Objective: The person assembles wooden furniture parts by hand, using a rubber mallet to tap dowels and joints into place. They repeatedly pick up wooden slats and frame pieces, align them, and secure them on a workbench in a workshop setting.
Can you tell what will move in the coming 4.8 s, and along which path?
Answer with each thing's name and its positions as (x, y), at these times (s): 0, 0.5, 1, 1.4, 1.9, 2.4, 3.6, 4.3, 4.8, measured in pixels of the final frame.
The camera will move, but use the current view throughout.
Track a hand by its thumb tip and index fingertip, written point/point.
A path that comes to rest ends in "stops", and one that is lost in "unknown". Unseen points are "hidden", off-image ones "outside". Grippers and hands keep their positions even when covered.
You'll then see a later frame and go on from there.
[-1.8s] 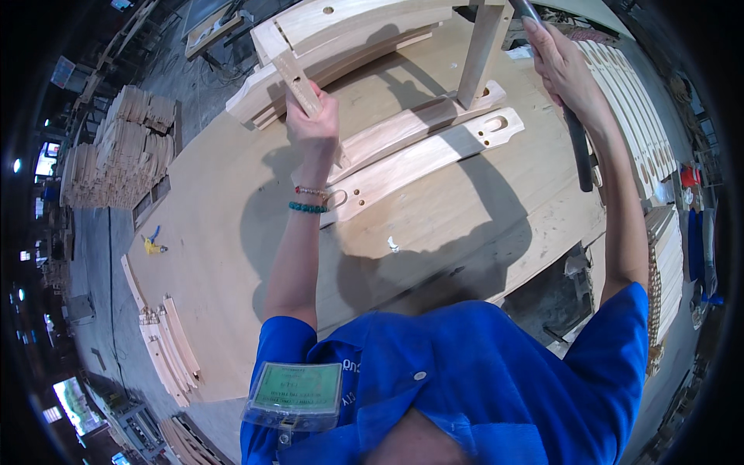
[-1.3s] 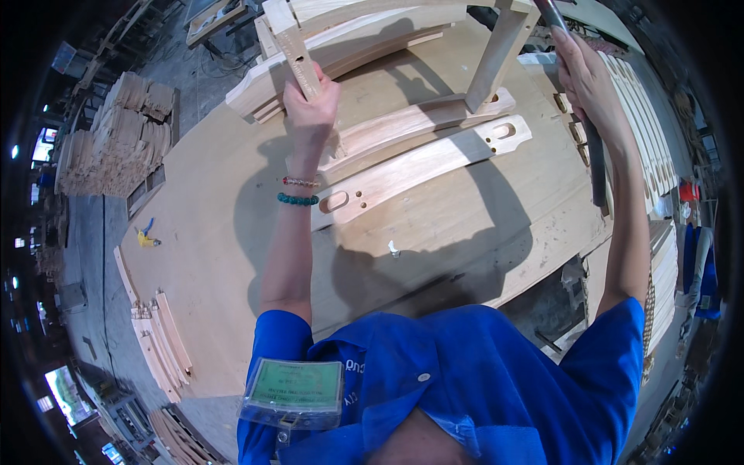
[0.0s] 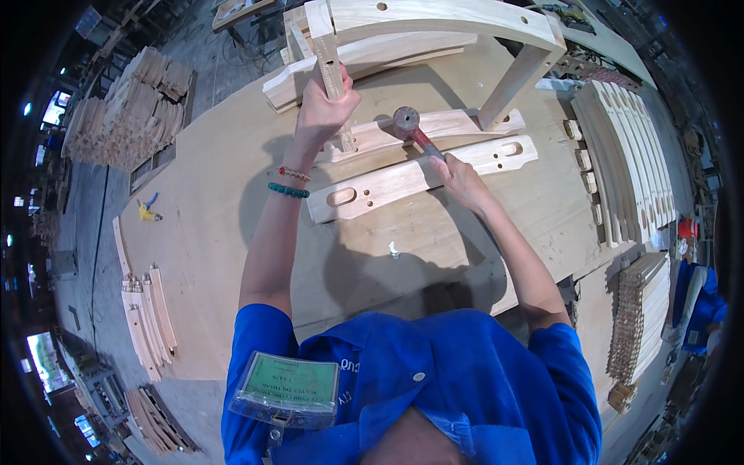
red-headed mallet: (430, 149) (451, 231) (447, 259) stops
wooden frame assembly: (436, 23) (439, 27) (430, 22) (449, 30) (447, 7) (499, 15) outside hidden (666, 428)
left hand: (354, 91)/(346, 80) (356, 88)/(350, 78) (346, 91)/(339, 81) (360, 130)/(346, 86) (334, 167)/(329, 133) (342, 169)/(333, 134) (597, 308)/(628, 305) (648, 341)/(655, 345) (650, 330)/(656, 334)
right hand: (433, 158)/(445, 169) (452, 242)/(462, 238) (446, 263)/(460, 247) (422, 116)/(442, 80) (304, 88)/(323, 63) (345, 76)/(351, 62) (620, 405)/(632, 415) (669, 395)/(677, 397) (678, 376)/(682, 380)

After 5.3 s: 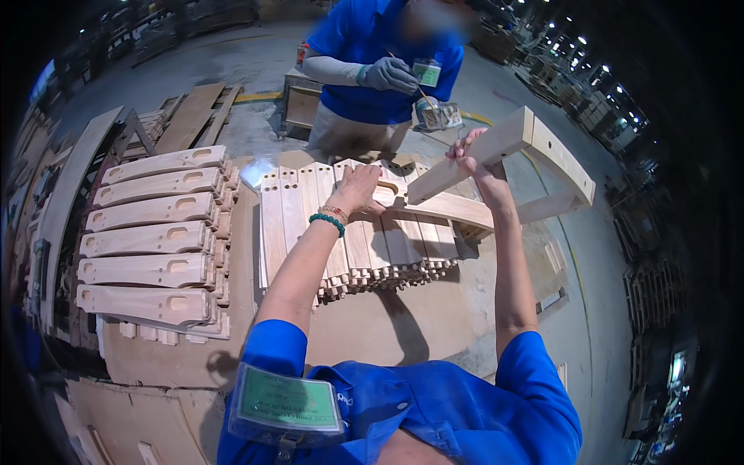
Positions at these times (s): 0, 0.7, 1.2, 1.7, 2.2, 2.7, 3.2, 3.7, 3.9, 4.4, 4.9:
wooden frame assembly: (555, 158) (533, 142) (520, 134) (518, 132) (527, 142) (531, 142) (527, 142) (510, 124) (505, 127) (453, 145) (528, 132)
left hand: (375, 208)/(375, 173) (372, 212)/(387, 195) (363, 209)/(381, 192) (376, 212)/(374, 179) (372, 207)/(379, 182) (374, 205)/(380, 182) (377, 207)/(382, 183) (382, 208)/(376, 190) (383, 207)/(376, 190) (382, 198)/(377, 184) (369, 207)/(372, 182)
right hand: (458, 159)/(468, 136) (436, 159)/(442, 140) (431, 152)/(434, 132) (429, 151)/(432, 132) (441, 150)/(445, 131) (443, 151)/(448, 131) (448, 150)/(450, 128) (445, 145)/(446, 129) (440, 143)/(441, 128) (420, 141)/(422, 127) (436, 149)/(437, 130)

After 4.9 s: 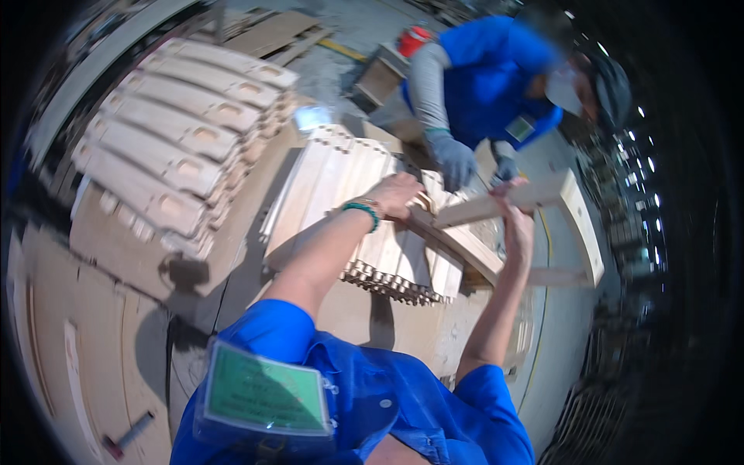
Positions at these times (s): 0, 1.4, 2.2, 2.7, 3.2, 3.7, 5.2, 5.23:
wooden frame assembly: (581, 230) (560, 224) (557, 221) (565, 219) (570, 235) (574, 233) (579, 237) (578, 237)
left hand: (403, 211)/(418, 190) (402, 220)/(404, 195) (399, 215)/(417, 198) (398, 217)/(408, 200) (401, 224)/(410, 204) (394, 215)/(390, 208) (403, 219)/(422, 194) (403, 220)/(422, 196)

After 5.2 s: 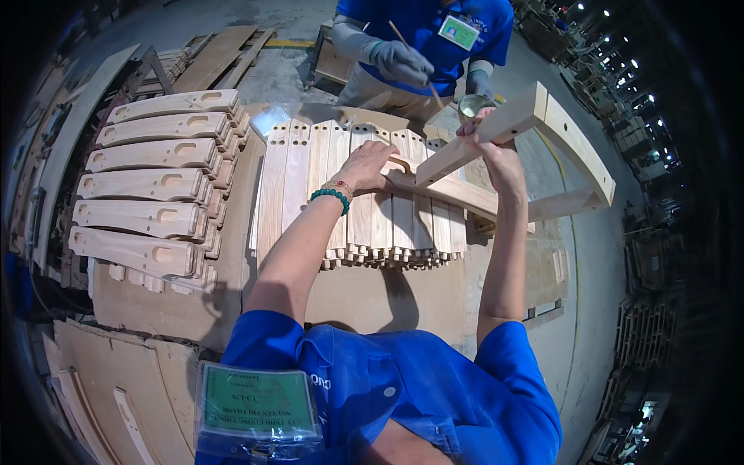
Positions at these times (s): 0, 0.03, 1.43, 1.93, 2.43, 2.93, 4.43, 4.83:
wooden frame assembly: (574, 146) (573, 147) (515, 343) outside hidden hidden hidden hidden
left hand: (385, 182)/(396, 151) (386, 184)/(396, 153) (346, 334)/(322, 309) (266, 461)/(232, 464) outside unknown
right hand: (471, 133)/(475, 113) (471, 134)/(475, 114) (416, 420)/(435, 388) outside unknown

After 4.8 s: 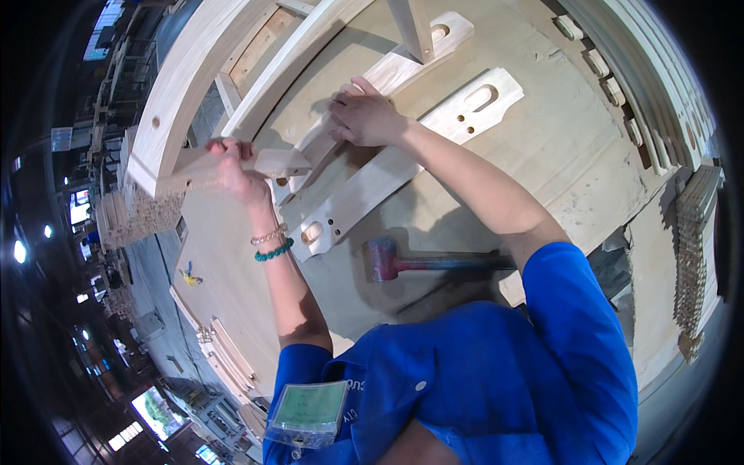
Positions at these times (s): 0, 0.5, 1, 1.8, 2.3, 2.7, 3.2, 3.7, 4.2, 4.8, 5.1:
red-headed mallet: (432, 264) (452, 255) (401, 265) hidden (353, 231) (681, 90) (491, 186) (485, 225) (484, 224) (497, 209) (492, 220)
wooden frame assembly: (203, 52) (278, 10) outside outside outside (307, 6) (297, 1) (305, 49) (282, 37) (271, 53) (271, 53)
curved slotted wooden rail: (395, 165) (395, 165) (395, 165) (395, 165) (395, 165) (395, 165) (395, 165) (395, 165) (395, 165) (380, 176) (383, 163)
left hand: (232, 145)/(220, 142) (255, 134)/(236, 128) (255, 131)/(238, 130) (276, 129)/(247, 111) (267, 133)/(248, 119) (268, 135)/(251, 134) (288, 131)/(269, 128) (338, 97)/(322, 77) (264, 75)/(244, 53) (404, 191)/(370, 165) (391, 203)/(358, 175)
right hand: (330, 135)/(327, 111) (461, 272)/(452, 235) (407, 278)/(416, 268) unknown

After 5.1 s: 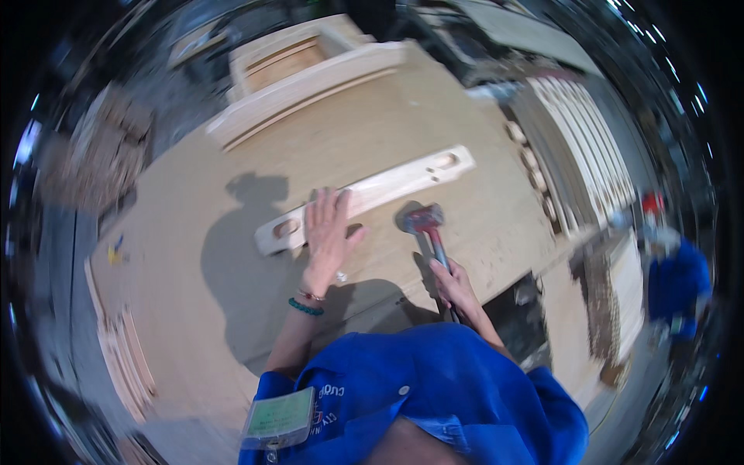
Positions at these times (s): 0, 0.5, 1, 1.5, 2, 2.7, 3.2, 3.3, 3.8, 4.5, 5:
red-headed mallet: (439, 253) (462, 227) (458, 215) stops
curved slotted wooden rail: (366, 193) (334, 144) stops
pair of doweled wooden slats: hidden hidden hidden (628, 274) (635, 251) (366, 246) (338, 247) stops
short curved wooden crosspiece: hidden hidden hidden hidden hidden (127, 384) (129, 368) (128, 365) (131, 362) (255, 271) (373, 276)
left hand: (363, 226)/(348, 194) (332, 158)/(316, 130) (403, 343)/(448, 269) unknown
right hand: (434, 261)/(432, 268) (456, 231)/(461, 226) (454, 268)/(464, 255) (609, 276)/(626, 288) (623, 246)/(641, 254) (362, 276)/(379, 231) (343, 331)/(309, 291) (337, 339)/(296, 305) (297, 317)/(275, 268) (287, 286)/(284, 257) (361, 238)/(356, 229)

